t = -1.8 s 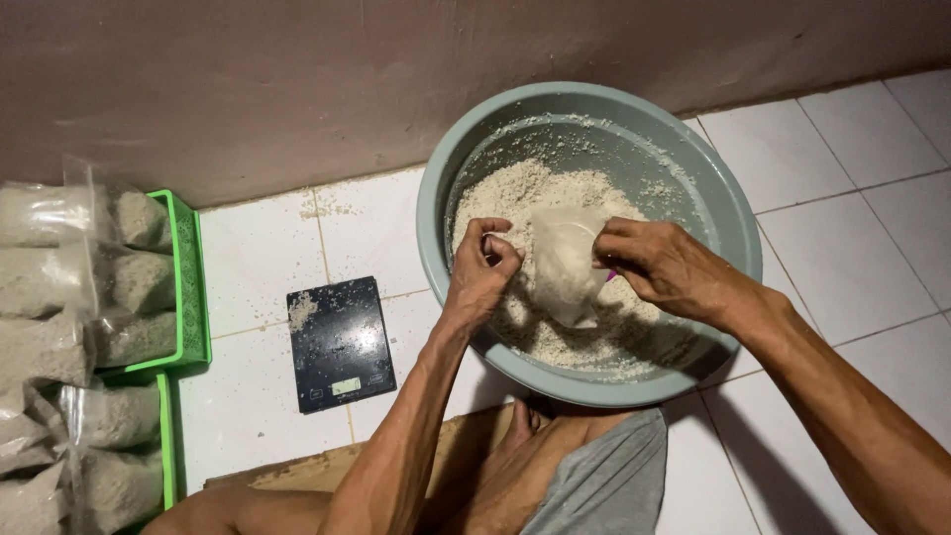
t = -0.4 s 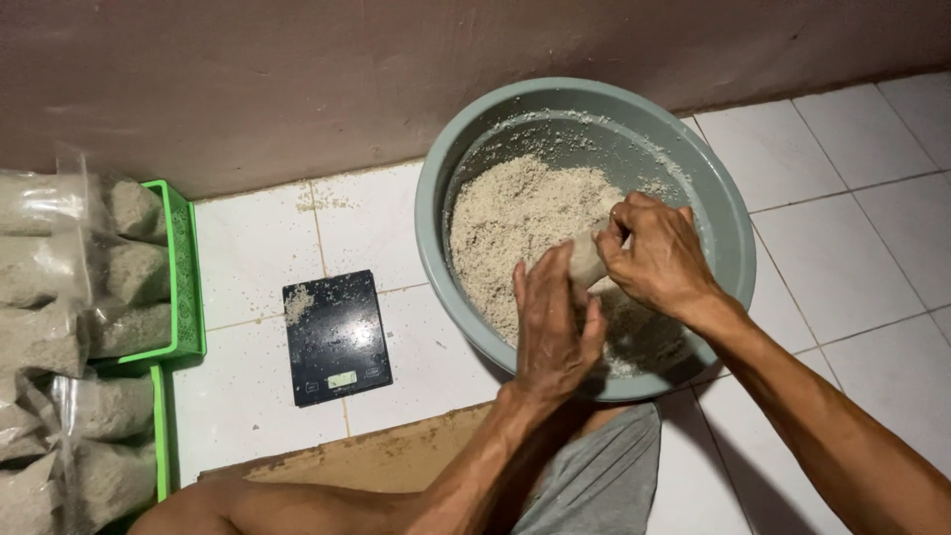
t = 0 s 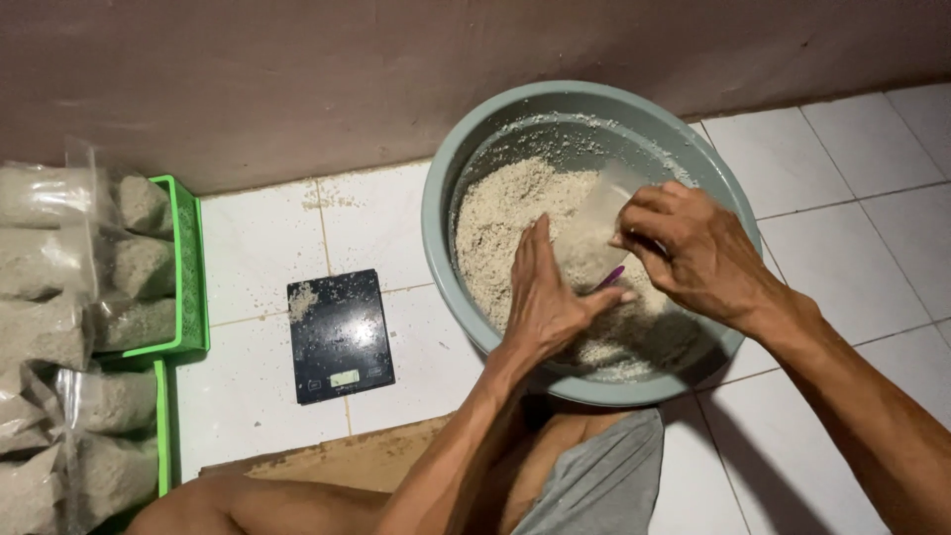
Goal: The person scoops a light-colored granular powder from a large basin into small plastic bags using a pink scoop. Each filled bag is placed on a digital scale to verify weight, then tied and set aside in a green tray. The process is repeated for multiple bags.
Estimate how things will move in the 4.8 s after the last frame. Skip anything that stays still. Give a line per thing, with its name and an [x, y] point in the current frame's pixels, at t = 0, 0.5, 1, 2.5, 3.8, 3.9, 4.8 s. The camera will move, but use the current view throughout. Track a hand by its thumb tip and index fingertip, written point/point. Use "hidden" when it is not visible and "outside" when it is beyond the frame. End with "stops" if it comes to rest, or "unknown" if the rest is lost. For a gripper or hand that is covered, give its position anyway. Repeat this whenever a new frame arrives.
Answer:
small clear zip bag of powder: [597, 235] [588, 239] [584, 230] [563, 240] [559, 236] [562, 230] [540, 229]
left hand: [623, 302]/[546, 219] [603, 319]/[545, 245] [593, 303]/[539, 251] [580, 313]/[526, 265] [565, 303]/[498, 221] [575, 301]/[503, 223] [568, 308]/[478, 211]
right hand: [626, 239]/[637, 253] [638, 241]/[633, 248] [642, 225]/[633, 217] [630, 223]/[618, 220] [607, 219]/[607, 213] [604, 219]/[603, 211] [577, 218]/[577, 207]

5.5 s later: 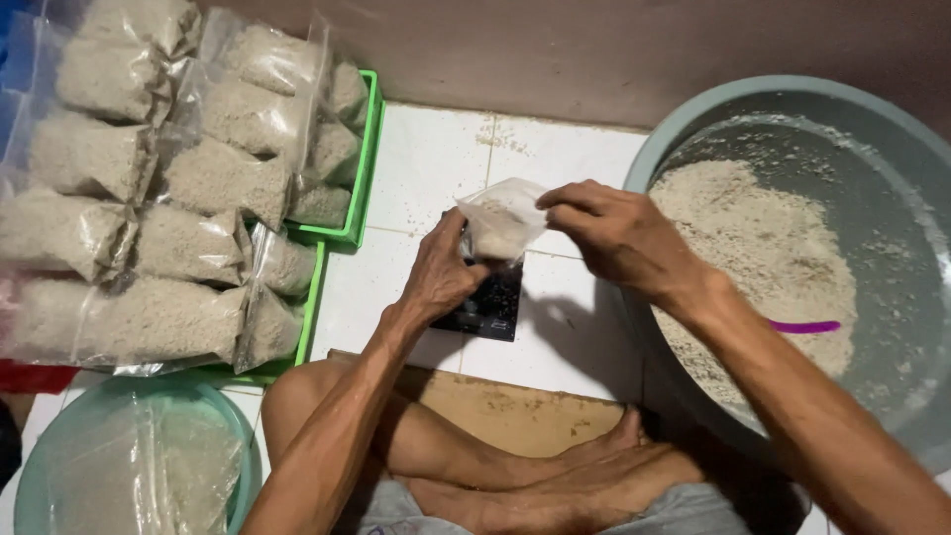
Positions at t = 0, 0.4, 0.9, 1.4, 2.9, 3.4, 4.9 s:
small clear zip bag of powder: [501, 223] [487, 231] [475, 233] stops
pink plastic scoop: [782, 327] [782, 327] [782, 327] [782, 327] [782, 327] [782, 327] [792, 287]
left hand: [503, 270]/[488, 216] [494, 265]/[476, 218] [495, 265]/[474, 225] [437, 267]/[409, 235] [400, 275]/[392, 269] [405, 268]/[395, 260] [402, 274]/[393, 269]
right hand: [562, 218]/[565, 232] [530, 226]/[534, 238] [525, 239]/[508, 229] [614, 253]/[619, 229] [697, 276]/[700, 253] [693, 294]/[715, 239] [825, 315]/[813, 336]

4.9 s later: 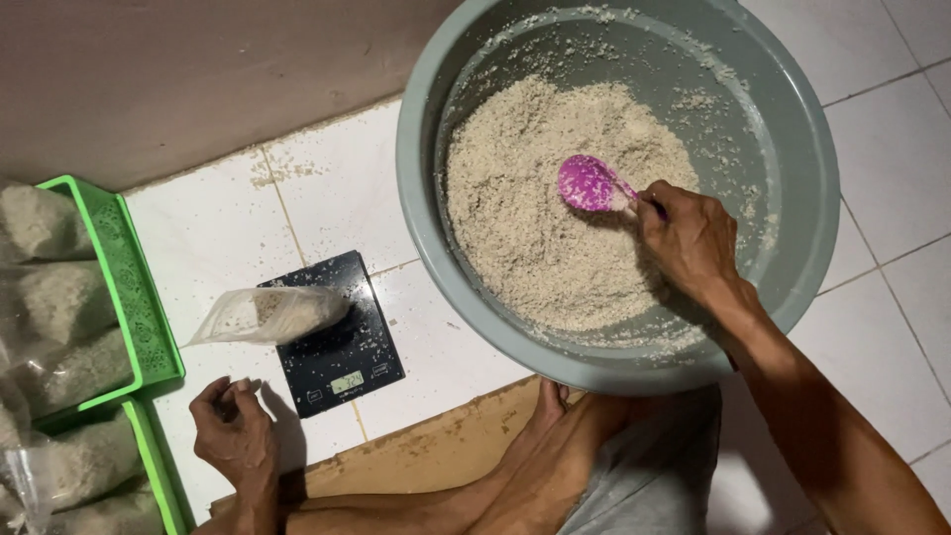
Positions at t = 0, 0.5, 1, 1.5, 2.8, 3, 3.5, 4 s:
pink plastic scoop: [617, 192] [574, 201] [583, 185] [340, 228] [284, 245] stops
left hand: [237, 383]/[226, 381] [238, 381]/[228, 377] [240, 386]/[228, 373] [239, 379]/[225, 370] [158, 336]/[132, 301] [161, 334]/[140, 293] [184, 353]/[162, 291] [193, 348]/[168, 289]
right hand: [656, 205]/[656, 230] [594, 208]/[589, 215] [603, 190]/[610, 201] [376, 230]/[379, 222] [319, 243]/[324, 233] [310, 245]/[314, 233] [312, 251]/[308, 235] [317, 250]/[317, 237]

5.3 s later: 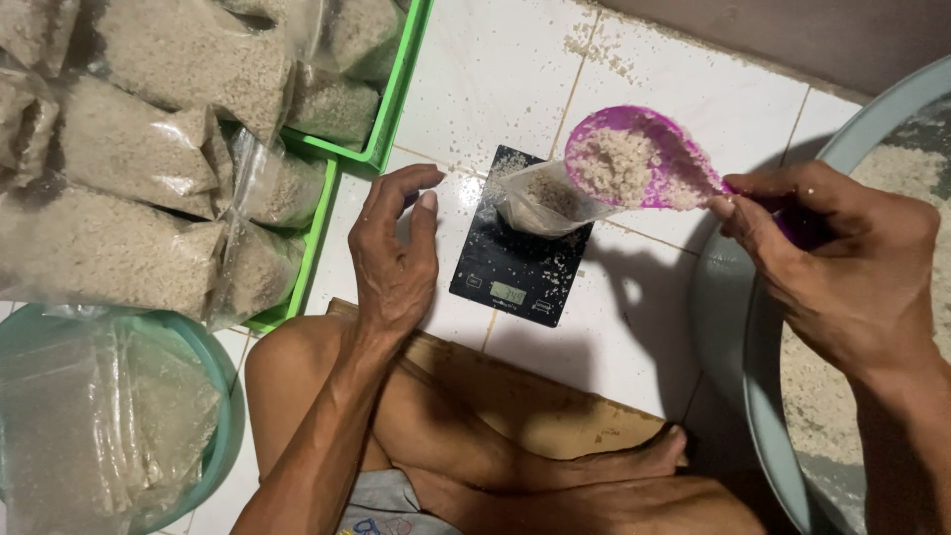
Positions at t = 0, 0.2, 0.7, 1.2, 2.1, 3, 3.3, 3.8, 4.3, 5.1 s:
pink plastic scoop: [679, 172] [690, 169] [697, 171] [676, 177] [667, 176] [658, 178] [661, 173] [667, 173] [680, 172] [864, 270]
left hand: [423, 198]/[438, 178] [420, 206]/[431, 186] [425, 215]/[436, 196] [571, 209]/[601, 139] [519, 204]/[517, 156] [577, 232]/[605, 154] [576, 234]/[602, 165] [573, 247]/[590, 181] [426, 216]/[472, 172] [436, 243]/[440, 240]
right hand: [716, 205]/[729, 188] [740, 201]/[745, 188] [744, 204]/[752, 190] [708, 210]/[726, 189] [704, 202]/[716, 188] [694, 206]/[707, 191] [698, 199]/[713, 190] [705, 203]/[715, 190] [714, 197]/[732, 190] [895, 313]/[894, 313]

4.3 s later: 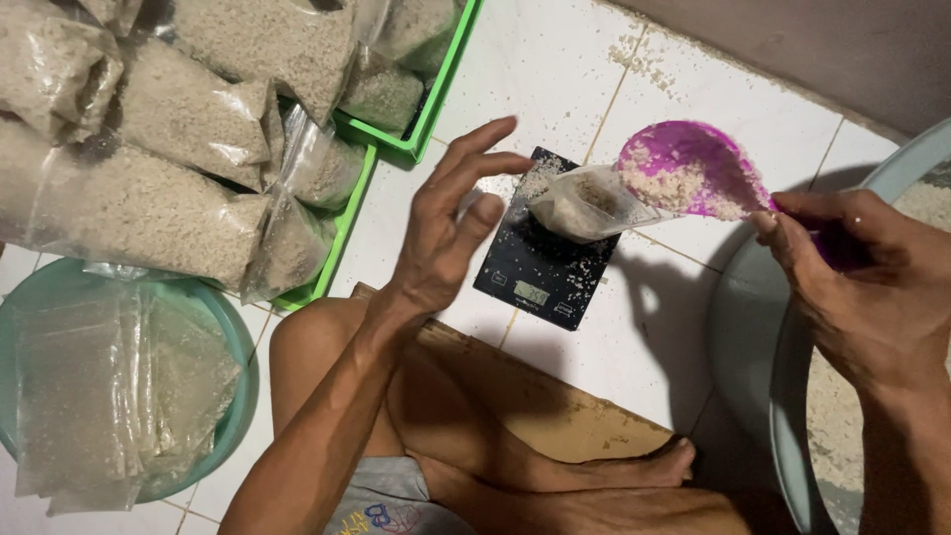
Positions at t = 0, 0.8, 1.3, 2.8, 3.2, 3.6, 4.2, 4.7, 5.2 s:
small clear zip bag of powder: [585, 205] [585, 205] [585, 205] [585, 205] [585, 205] [578, 206] [584, 209] [636, 325] outside
pink plastic scoop: [728, 186] [897, 298] outside [825, 330] [901, 401] stops
left hand: [496, 202]/[533, 166] [469, 236]/[472, 233] [465, 234]/[470, 239] [442, 215]/[446, 214] [447, 220]/[433, 177] [490, 212]/[483, 169] [552, 199]/[564, 172] [600, 293]/[622, 286] outside
right hand: [762, 212]/[781, 207] [924, 341]/[922, 342] outside [827, 356]/[817, 375] [694, 361]/[775, 313] [583, 257]/[648, 208] [616, 240]/[632, 204] [739, 332]/[726, 316] outside

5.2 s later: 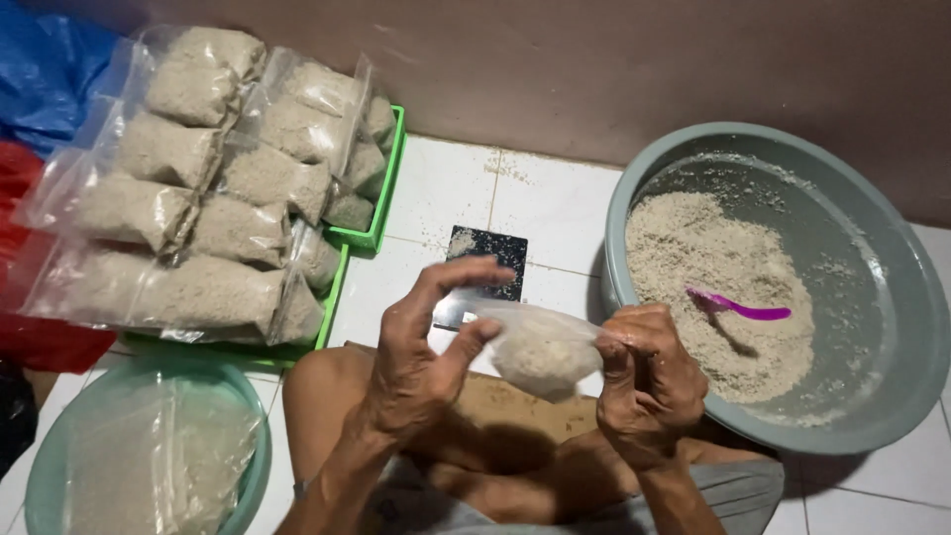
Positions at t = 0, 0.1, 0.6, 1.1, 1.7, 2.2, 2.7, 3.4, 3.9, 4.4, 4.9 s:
small clear zip bag of powder: [541, 351] [559, 370] [604, 415] [574, 409] [565, 402] [565, 404] [563, 390] [563, 358] [399, 307] [90, 265] [99, 256]
left hand: [504, 322]/[501, 277] [552, 362]/[544, 298] [576, 388]/[601, 375] [559, 382]/[556, 384] [554, 384]/[547, 374] [546, 381]/[536, 372] [511, 367]/[508, 376] [475, 392]/[461, 326] [399, 345]/[379, 311] [68, 267]/[94, 283] [82, 254]/[73, 281]
right hand: [609, 340]/[608, 336] [610, 356]/[613, 349] [633, 395]/[635, 389] [598, 394]/[591, 389] [585, 390]/[582, 383] [598, 385]/[600, 383] [610, 373]/[609, 374] [604, 316]/[606, 321] [426, 281]/[423, 248] [469, 325]/[467, 314] [500, 347]/[499, 341]

